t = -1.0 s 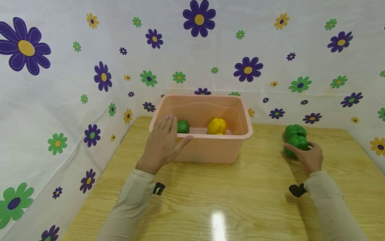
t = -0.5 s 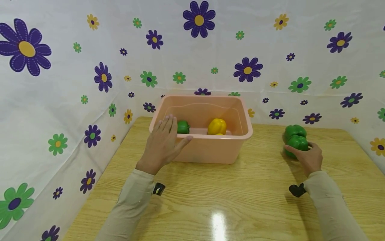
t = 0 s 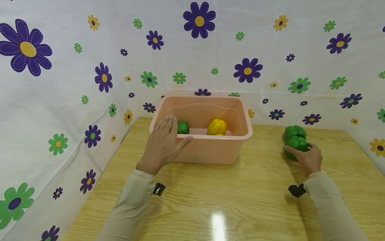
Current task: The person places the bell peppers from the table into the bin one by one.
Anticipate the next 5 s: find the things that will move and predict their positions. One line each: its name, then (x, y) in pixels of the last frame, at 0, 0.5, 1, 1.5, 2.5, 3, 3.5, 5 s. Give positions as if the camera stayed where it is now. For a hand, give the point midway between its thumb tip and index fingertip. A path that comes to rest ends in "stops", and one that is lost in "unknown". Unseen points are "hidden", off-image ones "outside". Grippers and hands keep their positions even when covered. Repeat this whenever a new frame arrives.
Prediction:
green bell pepper: (296, 147) (296, 147) (296, 139) (293, 131) (280, 112) (272, 109) (263, 106) (256, 106)
right hand: (285, 143) (285, 142) (285, 135) (281, 126) (270, 110) (261, 107) (253, 105) (246, 104)

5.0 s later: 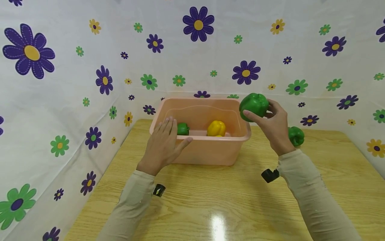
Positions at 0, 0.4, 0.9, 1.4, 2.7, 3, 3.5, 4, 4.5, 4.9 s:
green bell pepper: (254, 107) (252, 107) (247, 108) (207, 132) stops
green bell pepper: (295, 137) (295, 137) (295, 137) (295, 137) (295, 137) (295, 137) (295, 137) (291, 130) stops
right hand: (245, 105) (243, 105) (240, 106) (246, 104) (282, 110) (286, 116) (291, 125) (287, 130) (284, 133) unknown

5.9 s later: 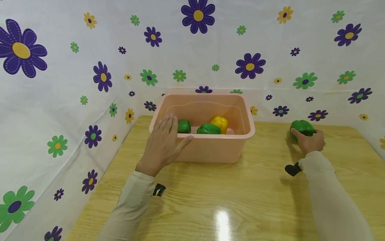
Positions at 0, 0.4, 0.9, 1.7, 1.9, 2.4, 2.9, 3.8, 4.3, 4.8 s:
green bell pepper: (301, 131) (303, 123) (304, 117) (296, 98) (292, 95) (279, 89) (267, 89) (257, 91) (249, 94) (260, 130)
right hand: (291, 129) (292, 123) (293, 116) (285, 101) (281, 98) (269, 94) (258, 94) (250, 95) (249, 94) (251, 92)

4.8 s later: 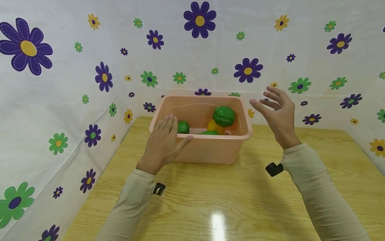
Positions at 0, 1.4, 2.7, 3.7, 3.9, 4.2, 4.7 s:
pink plastic bin: (201, 129) (212, 131) (233, 133) (235, 133) (235, 133) (234, 133) hidden
right hand: (250, 95) (243, 116) (263, 116) (256, 119) stops

